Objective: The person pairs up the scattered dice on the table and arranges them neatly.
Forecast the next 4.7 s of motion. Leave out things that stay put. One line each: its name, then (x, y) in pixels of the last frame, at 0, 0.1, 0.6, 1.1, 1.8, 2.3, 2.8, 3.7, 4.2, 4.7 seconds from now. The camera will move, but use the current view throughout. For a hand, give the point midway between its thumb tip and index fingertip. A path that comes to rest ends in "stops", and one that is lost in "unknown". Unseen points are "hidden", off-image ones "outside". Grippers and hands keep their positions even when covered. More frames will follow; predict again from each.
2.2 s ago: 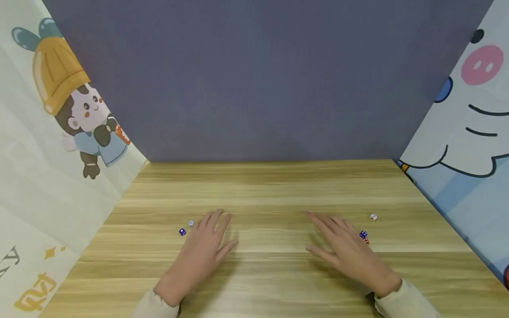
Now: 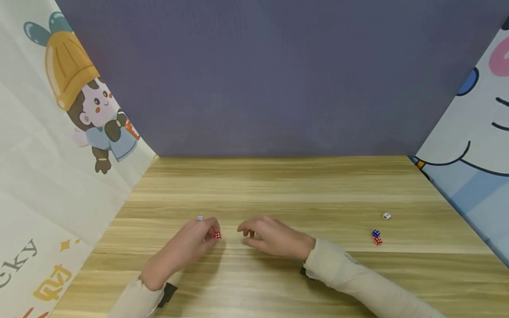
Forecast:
red die: (217, 235) (226, 234) (259, 228) (279, 216) (285, 226) stops
left hand: (220, 241) (228, 240) (263, 234) (283, 222) (286, 229) (286, 233) stops
right hand: (241, 238) (240, 238) (262, 232) (283, 221) (291, 231) (291, 234) (289, 234) (340, 227) (380, 239) (379, 246)

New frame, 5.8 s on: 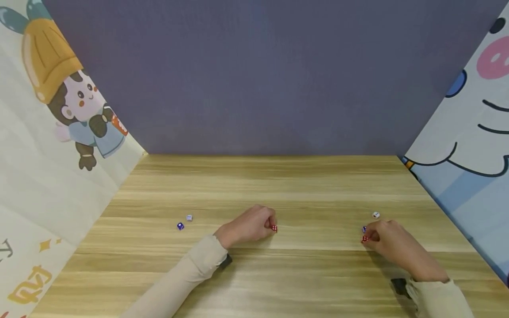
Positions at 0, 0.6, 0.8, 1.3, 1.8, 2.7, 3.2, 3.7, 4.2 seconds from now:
red die: (274, 228) (274, 228) (274, 228) (274, 228) (274, 229) (275, 238) (276, 254) stops
red die: (365, 238) (345, 230) (333, 226) (300, 224) (284, 230) (280, 238) (281, 255) stops
left hand: (278, 233) (277, 233) (277, 233) (277, 233) (277, 233) (276, 243) (278, 259) stops
right hand: (367, 246) (345, 237) (334, 231) (301, 228) (287, 235) (285, 244) (287, 262) (287, 261) (292, 260)

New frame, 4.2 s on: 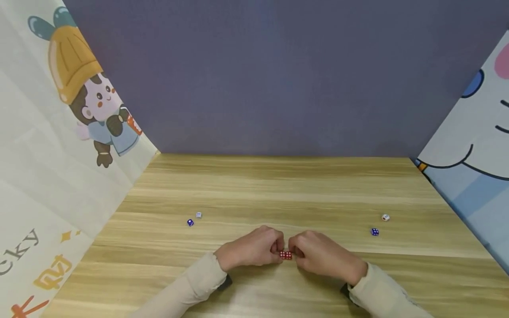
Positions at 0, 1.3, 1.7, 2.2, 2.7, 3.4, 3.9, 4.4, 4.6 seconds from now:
blue die: (190, 223) (190, 220) (190, 220) (190, 221) (189, 221) (191, 221) (203, 220) (237, 211) (251, 211)
left hand: (284, 259) (189, 222) (189, 225) (190, 226) (190, 226) (191, 226) (204, 224) (238, 216) (252, 216)

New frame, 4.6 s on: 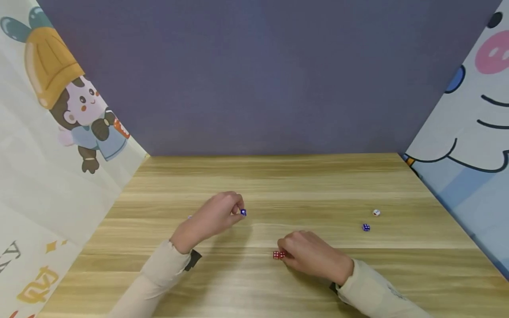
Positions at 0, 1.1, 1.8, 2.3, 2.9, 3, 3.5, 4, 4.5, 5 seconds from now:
blue die: (243, 212) (270, 232) (272, 234) stops
left hand: (245, 217) (274, 237) (274, 239) stops
right hand: (287, 261) (286, 261) (285, 260) (289, 256) (333, 233) (342, 230) (362, 232) (368, 233) stops

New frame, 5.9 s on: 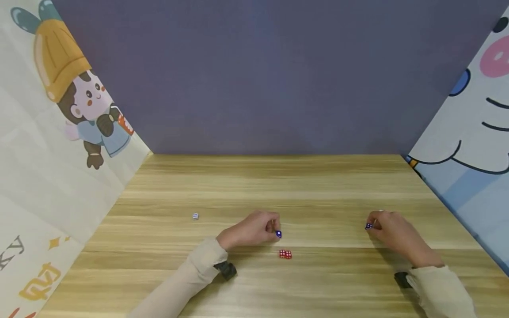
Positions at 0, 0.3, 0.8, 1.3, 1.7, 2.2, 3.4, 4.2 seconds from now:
blue die: (369, 225) (360, 225) (335, 220) (302, 226) (287, 233) stops
right hand: (370, 232) (361, 232) (336, 225) (303, 231) (290, 237) (290, 240) stops

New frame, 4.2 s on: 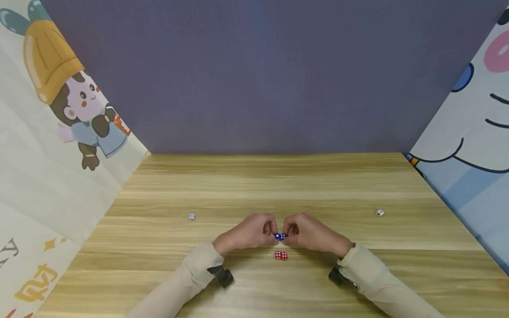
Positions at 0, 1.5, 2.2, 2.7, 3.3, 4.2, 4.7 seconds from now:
white die: (192, 216) (192, 216) (193, 220) (194, 221) (196, 221) (223, 219) (263, 214)
left hand: (278, 242) (190, 218) (194, 225) (194, 226) (197, 227) (224, 223) (264, 218)

